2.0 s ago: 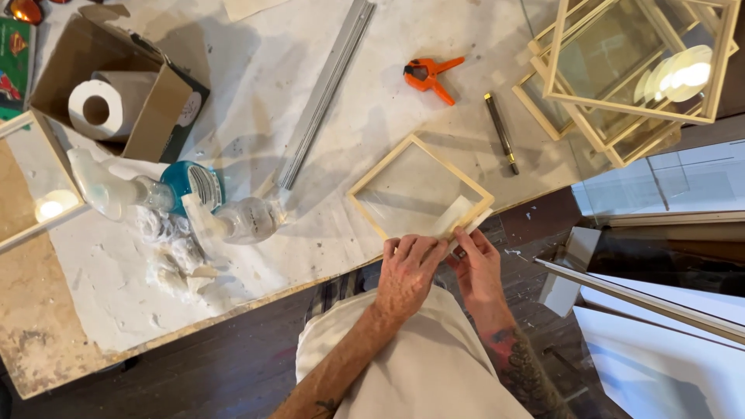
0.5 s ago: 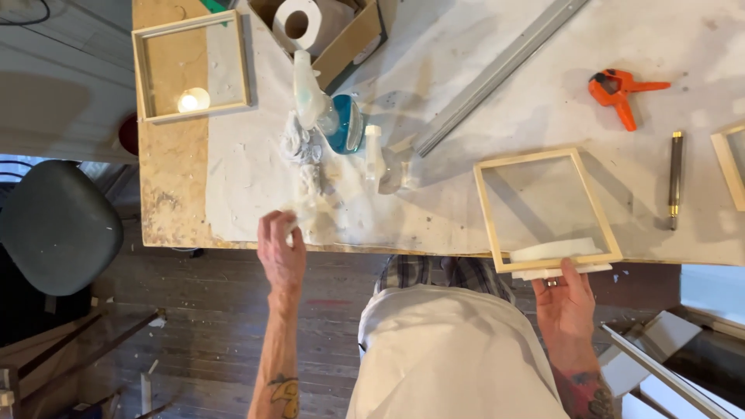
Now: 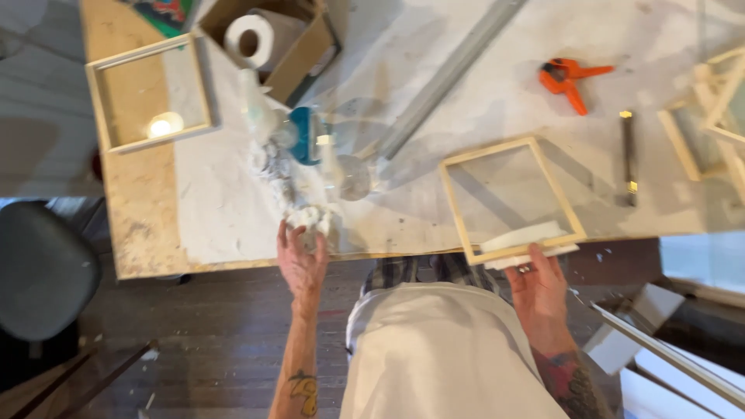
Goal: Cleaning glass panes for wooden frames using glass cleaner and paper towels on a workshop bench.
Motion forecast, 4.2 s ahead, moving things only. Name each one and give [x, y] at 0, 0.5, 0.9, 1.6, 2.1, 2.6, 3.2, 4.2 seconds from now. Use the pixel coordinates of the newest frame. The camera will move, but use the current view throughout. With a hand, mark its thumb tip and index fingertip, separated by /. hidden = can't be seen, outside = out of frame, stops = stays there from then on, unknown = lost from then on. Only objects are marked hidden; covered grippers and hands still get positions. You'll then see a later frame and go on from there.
small wooden frame: [510, 200] [507, 197] [514, 187] [518, 185] [519, 179] [523, 120] [529, 124] [501, 117]
small glass pane: [510, 203] [532, 194] [547, 186] [566, 185] [574, 188] [574, 188] [574, 188] [533, 185]
folded paper towel: [524, 246] [523, 240] [544, 241] [555, 236] [531, 239] [532, 226] [564, 238] [554, 213]
large crumpled paper towel: [307, 221] [476, 219] [526, 212] [524, 204] [521, 203] [499, 143] [492, 128] [465, 138]
left hand: [314, 237]/[304, 231] [444, 228]/[455, 219] [512, 256]/[523, 233] [503, 243]/[518, 228] [506, 239]/[517, 220] [504, 134]/[493, 121] [507, 118]/[495, 110] [493, 106]/[480, 98]
right hand: [532, 248]/[535, 236] [526, 244]/[532, 232] [541, 240]/[531, 230] [549, 229]/[535, 225] [558, 245]/[531, 226] [542, 217]/[538, 216] [566, 226]/[567, 228] [557, 219]/[565, 214]

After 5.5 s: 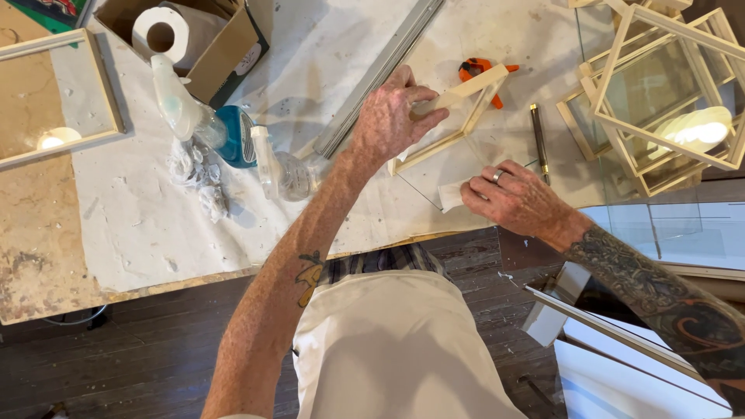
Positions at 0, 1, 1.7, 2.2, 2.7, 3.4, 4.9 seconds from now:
small wooden frame: [448, 120] [444, 118] [444, 125] [438, 121] [412, 108] [416, 176] [434, 177]
small glass pane: [466, 166] [458, 140] [458, 133] [447, 122] [422, 104] [422, 172] [437, 174]
folded paper towel: [456, 194] [437, 160] [440, 158] [437, 133] [507, 86] [538, 130] [441, 195]
large crumpled paper towel: [407, 142] [411, 133] [395, 155] [389, 160] [378, 151] [377, 232] [339, 243]
left hand: [445, 113]/[431, 102] [419, 80]/[419, 87] [418, 149]/[418, 131] [410, 152]/[412, 113] [374, 109]/[385, 83] [374, 197]/[368, 186] [387, 211]/[386, 185]
right hand: [475, 180]/[469, 188] [456, 153]/[455, 151] [459, 145]/[453, 147] [465, 119]/[454, 120] [516, 79]/[511, 81] [541, 124]/[539, 124] [454, 206]/[444, 200]

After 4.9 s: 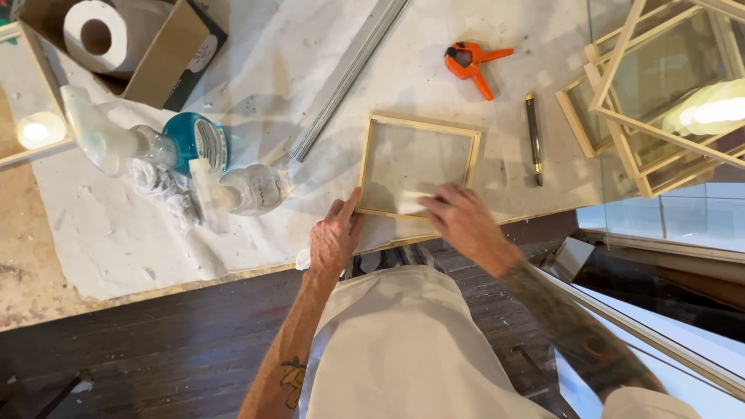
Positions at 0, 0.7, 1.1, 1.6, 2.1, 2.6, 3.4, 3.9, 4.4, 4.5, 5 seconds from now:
small wooden frame: [419, 169] [421, 171] [413, 173] [444, 130] outside outside outside stops
small glass pane: [419, 169] [421, 172] [415, 174] [449, 128] outside outside outside stops
folded paper towel: [417, 201] [379, 147] [473, 187] [519, 137] [529, 35] [529, 24] [489, 120] [361, 240] [241, 300] [229, 294] [125, 261]
large crumpled paper towel: [307, 257] [329, 259] [327, 229] [375, 187] [396, 6] outside [409, 136] [339, 222] stops
large wooden frame: [26, 93] [26, 93] [26, 93] [26, 93] [26, 93] [26, 93] [26, 93] [26, 93] [26, 93] [26, 93] [39, 104]
large glass pane: [26, 93] [26, 93] [26, 93] [26, 93] [26, 93] [26, 93] [26, 93] [26, 93] [26, 93] [26, 93] [51, 101]
left hand: [360, 218]/[359, 191] [362, 216]/[362, 189] [362, 183]/[358, 175] [382, 148]/[382, 136] outside outside [391, 121]/[396, 122] [352, 239]/[333, 210] [182, 341]/[184, 323] [160, 336]/[153, 321] outside
right hand: [430, 214]/[420, 207] [392, 148]/[388, 144] [474, 191]/[475, 186] [528, 138]/[519, 137] [540, 18]/[535, 23] [543, 3]/[540, 17] [495, 107]/[491, 108] [359, 240]/[355, 222] [237, 303]/[236, 282] [223, 294]/[225, 275] [120, 267]/[157, 273]

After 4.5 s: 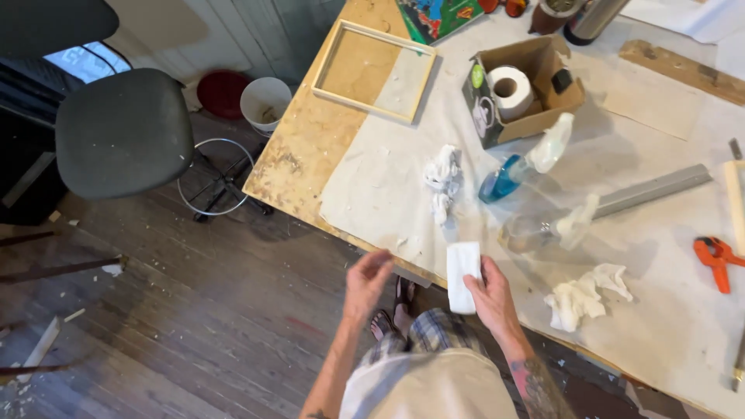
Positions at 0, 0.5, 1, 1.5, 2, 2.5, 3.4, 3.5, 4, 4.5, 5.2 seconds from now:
folded paper towel: [463, 277] [448, 201] [398, 122] [444, 27] [499, 6] [444, 127] [371, 81] [368, 94] [377, 128] [359, 143] [350, 141]
large wooden frame: [374, 71] [396, 75] [405, 82] [445, 45] [402, 46] [399, 49] [397, 43] stops
large glass pane: [374, 71] [397, 76] [407, 87] [450, 62] [495, 112] [430, 192] [391, 160] [391, 161] [377, 166] [380, 154] [377, 153]
clear spray bottle: [541, 230] [541, 230] [541, 230] [541, 230] [541, 230] [541, 230] [541, 230] [541, 230] [541, 230] [532, 230] [450, 256]
left hand: [395, 266]/[392, 252] [346, 82]/[340, 82] [345, 41]/[343, 45] [430, 1]/outside outside [360, 55]/[358, 35] [387, 141]/[354, 89] [391, 151]/[338, 84] [363, 131]/[371, 129] [364, 129]/[362, 122] [352, 124]/[355, 126]
right hand: [466, 274]/[467, 262] [442, 203]/[465, 224] [401, 104]/[392, 114] outside/[447, 4] [478, 1]/[481, 8] [424, 117]/[433, 126] [381, 70]/[376, 52] [363, 99]/[361, 89] [578, 246]/[654, 257] [504, 213]/[505, 212] [431, 230]/[437, 242]

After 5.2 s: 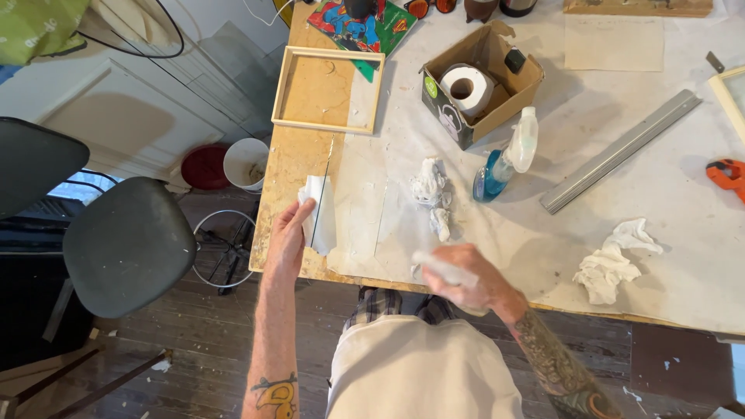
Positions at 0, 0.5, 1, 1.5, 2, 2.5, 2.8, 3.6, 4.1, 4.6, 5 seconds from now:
folded paper towel: [318, 214] [312, 212] [312, 206] [299, 203] [287, 203] [280, 201] [281, 202] [261, 184] [284, 193] [283, 207] [276, 201]
large glass pane: [349, 200] [346, 202] [350, 205] [338, 204] [323, 197] [319, 196] [319, 198] [313, 197] [320, 204] stops
clear spray bottle: [454, 282] [511, 316] [565, 243] [553, 246] stops
small crumpled paper wad: [441, 223] [441, 223] [441, 223] [441, 223] [441, 222] [440, 221] [440, 220] [253, 161] [248, 179] [228, 206] [276, 223]
left hand: [313, 199]/[317, 197] [305, 198]/[309, 195] [304, 190]/[307, 189] [291, 188]/[297, 185] [284, 190]/[290, 186] [274, 194]/[281, 189] [273, 194]/[281, 189] [265, 196]/[278, 194] [257, 197]/[278, 199] [259, 193]/[258, 204] [259, 196]/[276, 202]
right hand: [425, 271]/[436, 279] [487, 304]/[486, 311] [560, 223]/[556, 220] [476, 270]/[484, 266] [416, 186]/[423, 167] [404, 188]/[421, 172] [426, 219]/[432, 208] [263, 161]/[262, 153] [260, 183]/[257, 172] [247, 209]/[244, 195] [281, 219]/[280, 213]

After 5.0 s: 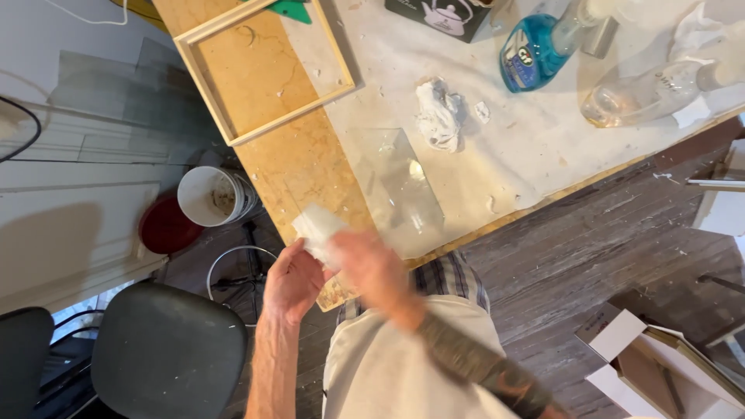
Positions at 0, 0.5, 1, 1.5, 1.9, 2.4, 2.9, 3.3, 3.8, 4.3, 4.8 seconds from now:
folded paper towel: [320, 233] [330, 239] [338, 241] [342, 243] [337, 241] [332, 239] [339, 240] [339, 241] [311, 245] [336, 239] [337, 239]
large crumpled paper towel: [698, 47] [698, 47] [698, 47] [698, 47] [699, 60] [602, 199] [410, 168] [419, 151] [285, 209] [343, 185] [405, 175]
large glass pane: [363, 207] [366, 210] [370, 210] [380, 208] [374, 204] [367, 202] stops
small crumpled paper wad: [332, 254] [348, 264] [374, 260] [472, 170] stops
left hand: [298, 240]/[320, 234] [301, 238]/[324, 235] [306, 243]/[325, 229] [296, 237]/[323, 216] [281, 230]/[322, 219] [279, 237]/[316, 225] [287, 240]/[322, 232] [287, 239]/[323, 229] [273, 243]/[313, 227] [257, 248]/[318, 233] [256, 252]/[316, 238]
right hand: [348, 251]/[341, 246] [364, 267]/[352, 263] [387, 272]/[380, 265] [546, 174]/[550, 155] [671, 104]/[689, 70] [630, 206]/[609, 202] [426, 153]/[413, 138] [414, 158]/[413, 142] [316, 207]/[299, 193] [358, 200]/[342, 181] [406, 190]/[395, 180]

